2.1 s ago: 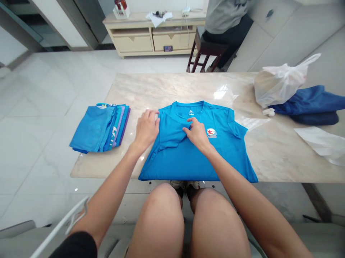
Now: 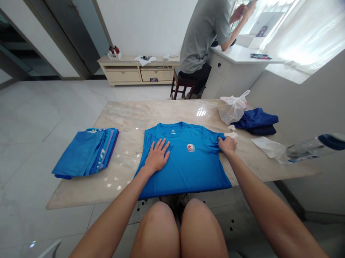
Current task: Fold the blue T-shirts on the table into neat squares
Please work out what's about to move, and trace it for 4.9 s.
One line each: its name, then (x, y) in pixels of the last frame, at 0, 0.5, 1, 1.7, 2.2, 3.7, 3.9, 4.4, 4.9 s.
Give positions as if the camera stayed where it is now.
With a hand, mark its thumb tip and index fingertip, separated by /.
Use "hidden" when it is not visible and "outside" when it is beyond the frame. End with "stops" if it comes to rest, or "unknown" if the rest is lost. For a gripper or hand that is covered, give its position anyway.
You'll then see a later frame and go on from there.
left hand: (169, 152)/(170, 142) (158, 146)/(158, 139) (161, 152)/(162, 146) (158, 149)/(159, 140) (164, 152)/(165, 143) (147, 135)/(143, 132) (152, 137)/(148, 130) (154, 144)/(149, 140) (146, 138)/(146, 136)
right hand: (219, 137)/(222, 137) (193, 146)/(193, 141) (199, 153)/(197, 154) (208, 145)/(210, 146) (188, 152)/(192, 151) (199, 133)/(196, 129) (192, 131)/(191, 124) (196, 138)/(195, 134) (193, 130)/(191, 129)

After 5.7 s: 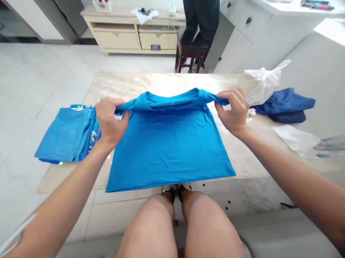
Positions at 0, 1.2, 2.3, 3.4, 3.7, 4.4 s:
bright blue T-shirt with white print: (170, 140) (170, 148) (170, 148) (172, 150) (174, 149) (176, 149)
left hand: (129, 108)/(127, 107) (142, 169)/(147, 168) (127, 120)/(127, 117) (127, 120)/(129, 120) (121, 118)/(122, 119) (124, 118)/(125, 119)
right hand: (215, 102)/(211, 101) (205, 170)/(200, 168) (212, 119)/(213, 121) (210, 114)/(210, 112) stops

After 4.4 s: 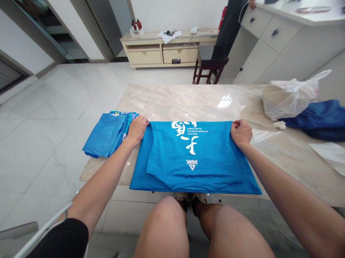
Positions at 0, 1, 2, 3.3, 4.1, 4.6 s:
bright blue T-shirt with white print: (193, 156) (193, 156) (193, 156) (189, 155) (189, 151) (189, 130)
left hand: (148, 123)/(149, 124) (141, 122)/(145, 119) (146, 122)/(144, 119) (158, 129)/(157, 121) (164, 153)/(161, 140) (167, 130)/(165, 120)
right hand: (233, 125)/(232, 124) (233, 125)/(232, 124) (233, 125)/(232, 124) (232, 125)/(231, 123) (218, 155)/(221, 142) (216, 133)/(219, 122)

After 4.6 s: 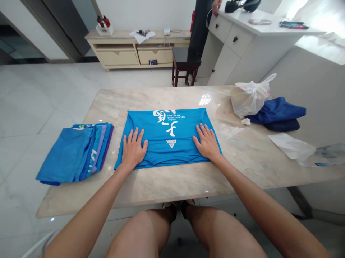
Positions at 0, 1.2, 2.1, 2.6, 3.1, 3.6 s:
bright blue T-shirt with white print: (168, 138) (170, 163) (168, 164) (149, 168) (159, 161) (153, 162)
left hand: (146, 141)/(143, 130) (224, 204)/(210, 180) (213, 189)/(213, 190) (148, 172)/(140, 176) unknown
right hand: (194, 137)/(196, 126) (233, 147)/(228, 148) (215, 142)/(219, 138) (166, 122)/(169, 121) (152, 134)/(154, 129) (147, 124)/(148, 123)

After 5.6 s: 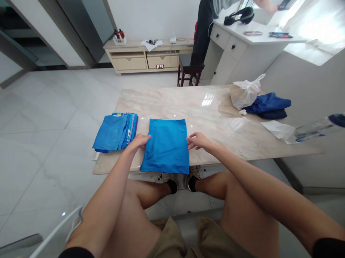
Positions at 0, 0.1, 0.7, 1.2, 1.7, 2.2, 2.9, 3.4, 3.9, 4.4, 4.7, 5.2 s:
bright blue T-shirt with white print: (167, 145) (166, 144) (167, 143) (170, 131) (173, 121) (180, 141) (177, 143) (181, 145) (178, 145) (177, 147) (179, 146) (226, 139)
left hand: (155, 135)/(150, 139) (155, 135)/(149, 140) (155, 140)/(146, 144) (153, 125)/(149, 129) (148, 119)/(143, 123) (159, 126)/(151, 130) (165, 154)/(155, 159) (173, 139)/(172, 132) (170, 150)/(164, 140) (153, 137)/(151, 137) (165, 132)/(161, 132) (197, 133)/(189, 131)
right hand: (186, 140)/(188, 139) (183, 141)/(187, 143) (182, 140)/(188, 143) (193, 123)/(193, 127) (201, 110)/(202, 114) (196, 119)/(199, 122) (196, 149)/(204, 152) (185, 137)/(182, 135) (191, 139)/(193, 130) (185, 133)/(186, 128) (188, 136)/(190, 135) (225, 144)/(225, 138)

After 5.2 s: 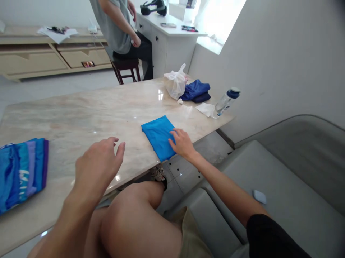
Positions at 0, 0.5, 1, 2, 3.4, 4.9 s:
bright blue T-shirt with white print: (162, 136) (179, 128) (195, 120) (196, 127) stops
left hand: (123, 143)/(119, 143) (146, 140)/(142, 141) (147, 144)/(144, 146) outside outside outside
right hand: (168, 139)/(168, 133) (166, 133)/(164, 123) (183, 124)/(182, 116) (159, 220)/(163, 185) (147, 234)/(145, 202) (150, 236)/(145, 208)

